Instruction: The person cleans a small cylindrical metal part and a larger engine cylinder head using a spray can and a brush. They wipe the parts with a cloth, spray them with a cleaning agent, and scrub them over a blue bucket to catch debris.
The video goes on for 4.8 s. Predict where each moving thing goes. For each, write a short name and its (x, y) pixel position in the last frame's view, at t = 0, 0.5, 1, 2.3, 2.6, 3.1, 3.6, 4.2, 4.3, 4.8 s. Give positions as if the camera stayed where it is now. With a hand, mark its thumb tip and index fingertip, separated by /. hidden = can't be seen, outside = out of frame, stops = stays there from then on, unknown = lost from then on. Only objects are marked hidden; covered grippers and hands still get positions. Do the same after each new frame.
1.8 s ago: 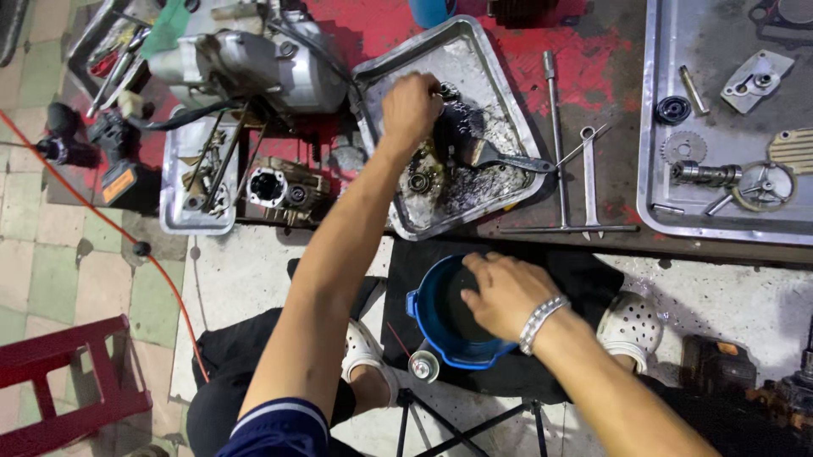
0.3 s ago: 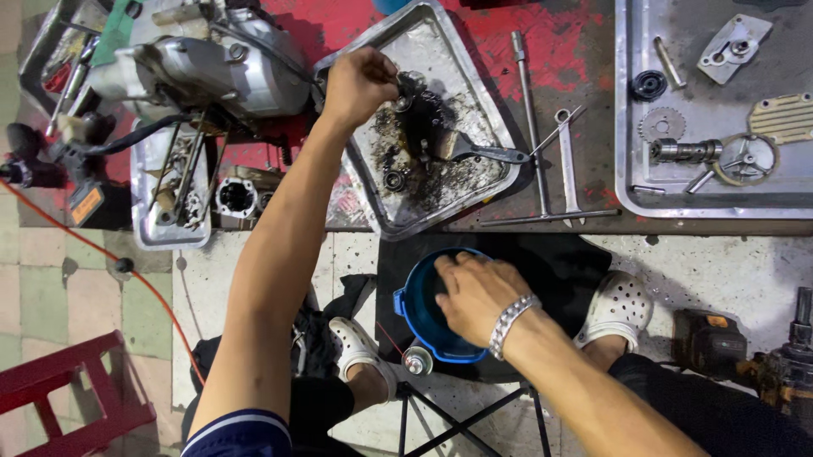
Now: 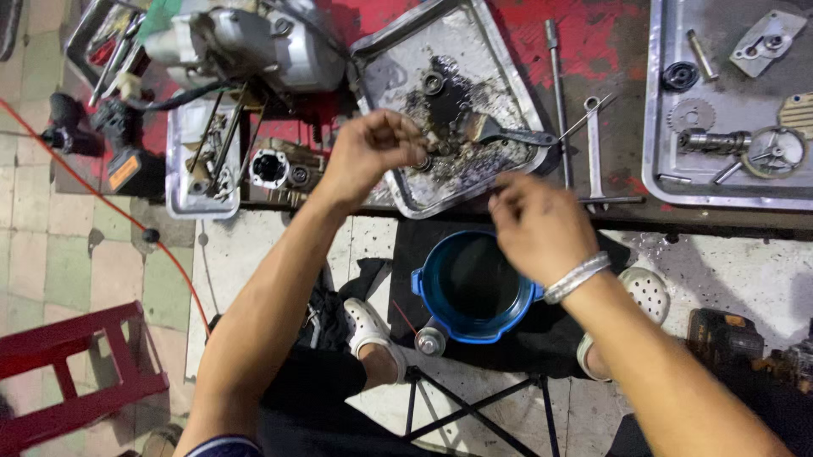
small metal rocker arm: (428, 142) (432, 273) (446, 281) (454, 333) (453, 371) (448, 322) (447, 316) (441, 300) (439, 293) (435, 184)
left hand: (418, 156)/(414, 136) (407, 296)/(402, 273) (425, 300)/(426, 281) (411, 336)/(422, 323) (397, 368)/(414, 355) (395, 320)/(414, 316) (404, 319)/(419, 309) (423, 312)/(422, 303) (423, 307)/(421, 299) (435, 192)/(429, 191)
right hand: (491, 197)/(498, 178) (470, 267)/(466, 252) (478, 273)/(476, 265) (494, 330)/(490, 322) (504, 365)/(491, 349) (487, 311)/(485, 304) (483, 307)/(478, 295) (463, 287)/(462, 277) (463, 284)/(465, 270) (463, 303)/(467, 276)

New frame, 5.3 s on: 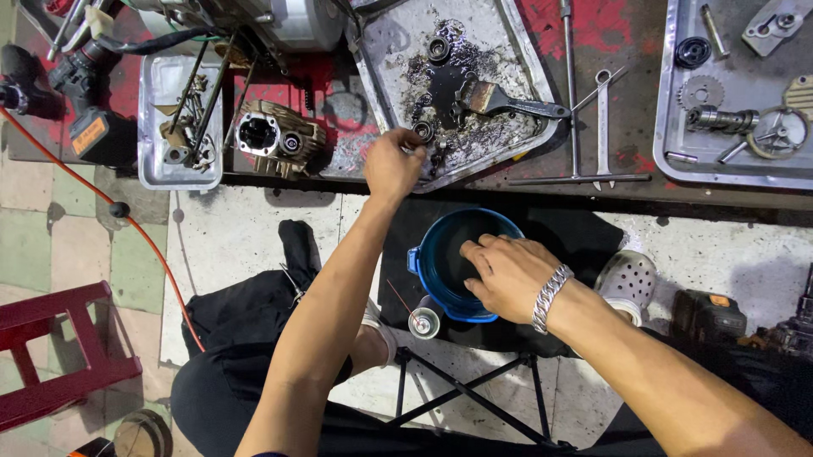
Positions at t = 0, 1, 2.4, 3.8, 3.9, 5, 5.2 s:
small metal rocker arm: (420, 152) (429, 153) (451, 167) stops
left hand: (421, 150)/(419, 142) (426, 147)/(422, 130) (421, 143)/(405, 122) (329, 304)/(353, 295) (338, 316)/(356, 304) (441, 276)/(435, 249) (438, 270)/(426, 243)
right hand: (470, 286)/(470, 254) (467, 287)/(467, 254) (468, 287)/(467, 256) (506, 262)/(504, 218) (507, 275)/(505, 230) (517, 341)/(507, 291) (501, 290)/(493, 245)

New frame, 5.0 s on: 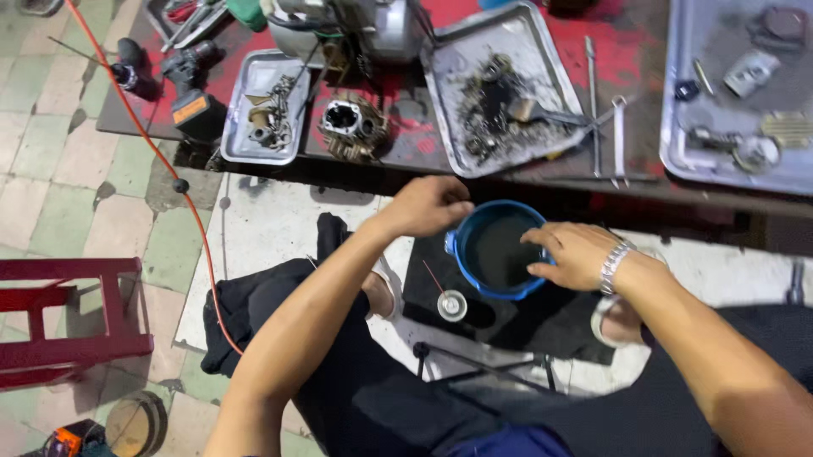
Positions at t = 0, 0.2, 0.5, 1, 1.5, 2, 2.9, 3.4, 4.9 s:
red spray can with straw: (451, 305) (451, 305) (451, 305) (451, 305) (447, 297) (440, 274) (360, 228) (416, 234) (501, 209)
finned engine cylinder head: (354, 128) (354, 128) (354, 128) (354, 128) (354, 128) (354, 128) (354, 128) (354, 128) (370, 140)
left hand: (469, 208)/(463, 196) (461, 220)/(452, 202) (429, 186)/(413, 173) (420, 233)/(408, 221) (473, 302)/(436, 286) (456, 289)/(431, 271) (377, 237)/(350, 225) (424, 223)/(396, 224) (375, 162)/(345, 158)
right hand: (524, 269)/(517, 235) (513, 230)/(508, 200) (516, 236)/(509, 210) (521, 250)/(517, 226) (542, 251)/(557, 243) (551, 253)/(554, 249) (548, 251)/(550, 244) (431, 258)/(443, 189) (494, 196)/(507, 144)

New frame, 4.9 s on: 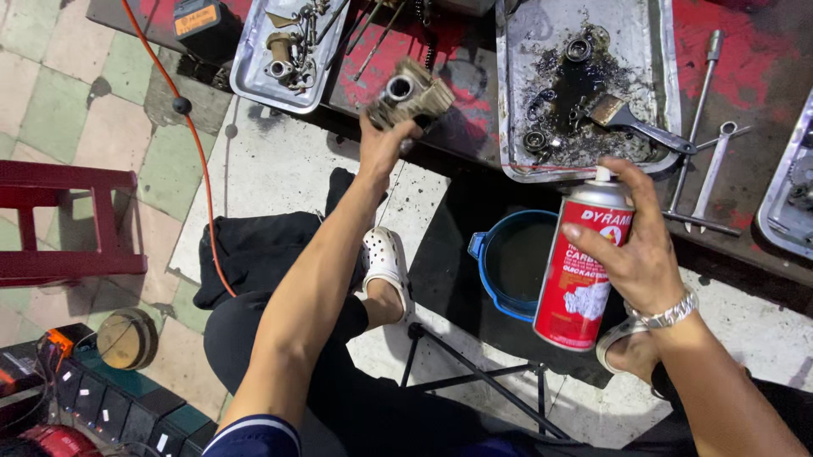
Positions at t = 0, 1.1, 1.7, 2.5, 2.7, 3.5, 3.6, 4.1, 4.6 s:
red spray can with straw: (582, 267) (639, 456) (646, 436) (655, 432) (656, 434) (631, 445) (629, 445) (633, 431) (619, 434)
finned engine cylinder head: (412, 99) (529, 271) (532, 276) (532, 275) (532, 276) (528, 269) (528, 269) (532, 273) (527, 266)
left hand: (411, 126)/(374, 109) (472, 258)/(528, 256) (471, 259)/(533, 265) (472, 260)/(534, 267) (472, 260)/(532, 267) (469, 256)/(527, 260) stops
right hand: (570, 235)/(608, 165) (578, 392)/(623, 338) (588, 378)/(635, 330) (597, 371)/(652, 323) (595, 374)/(648, 324) (573, 392)/(605, 334) (570, 394)/(601, 336) (574, 373)/(612, 319) (560, 383)/(588, 323)

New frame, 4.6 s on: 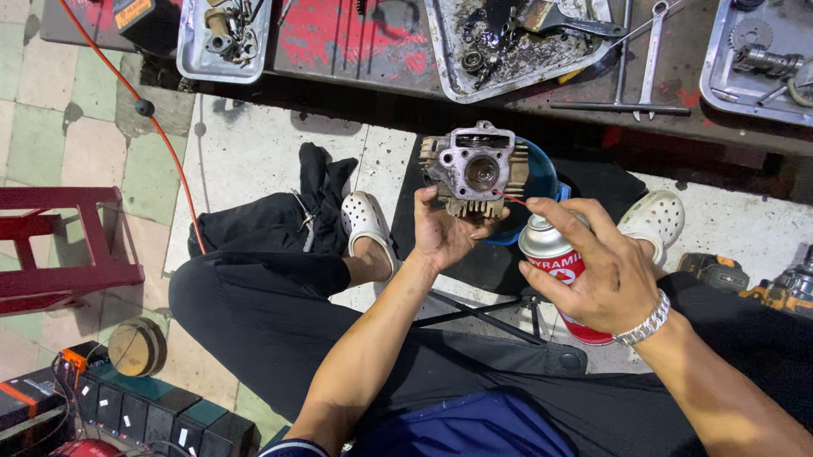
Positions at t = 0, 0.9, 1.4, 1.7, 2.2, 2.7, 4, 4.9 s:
right hand: (524, 270)/(534, 201) (533, 252)/(549, 182) (532, 252)/(548, 184) (530, 254)/(547, 184) (525, 261)/(537, 194) (533, 255)/(548, 184) (527, 262)/(537, 194) (521, 262)/(536, 195)

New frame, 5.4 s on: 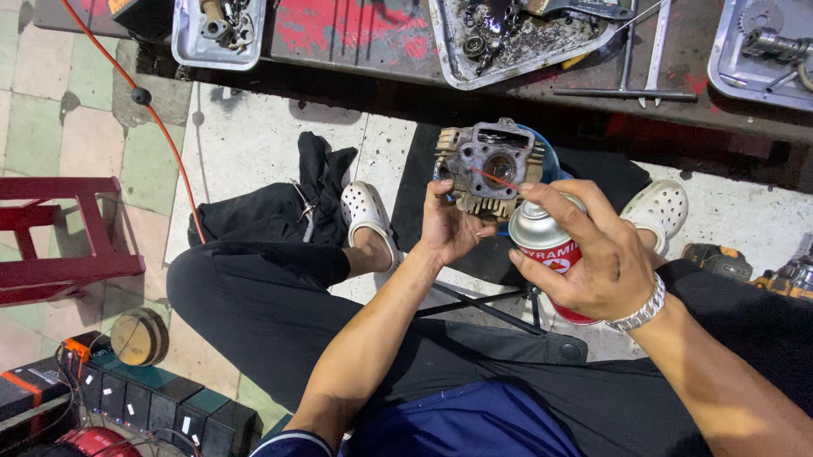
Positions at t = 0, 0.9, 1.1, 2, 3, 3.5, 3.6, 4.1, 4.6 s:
red spray can with straw: (555, 258) (581, 249) (580, 248) (572, 217) (553, 250) (549, 244) (553, 248) (560, 243) (566, 238)
finned engine cylinder head: (490, 169) (474, 155) (475, 155) (482, 157) (477, 154) (464, 160) (459, 162) (460, 154) (456, 148)
left hand: (446, 178)/(499, 176) (428, 173)/(489, 165) (429, 172)/(489, 165) (436, 172)/(496, 168) (431, 171)/(492, 167) (442, 170)/(479, 169) (446, 171)/(475, 177) (466, 190)/(416, 156) (457, 188)/(424, 154)
right hand: (513, 260)/(527, 187) (541, 235)/(556, 164) (541, 231)/(556, 161) (532, 201)/(561, 126) (512, 239)/(518, 163) (513, 235)/(522, 160) (515, 241)/(522, 165) (525, 235)/(535, 159) (530, 230)/(547, 152)

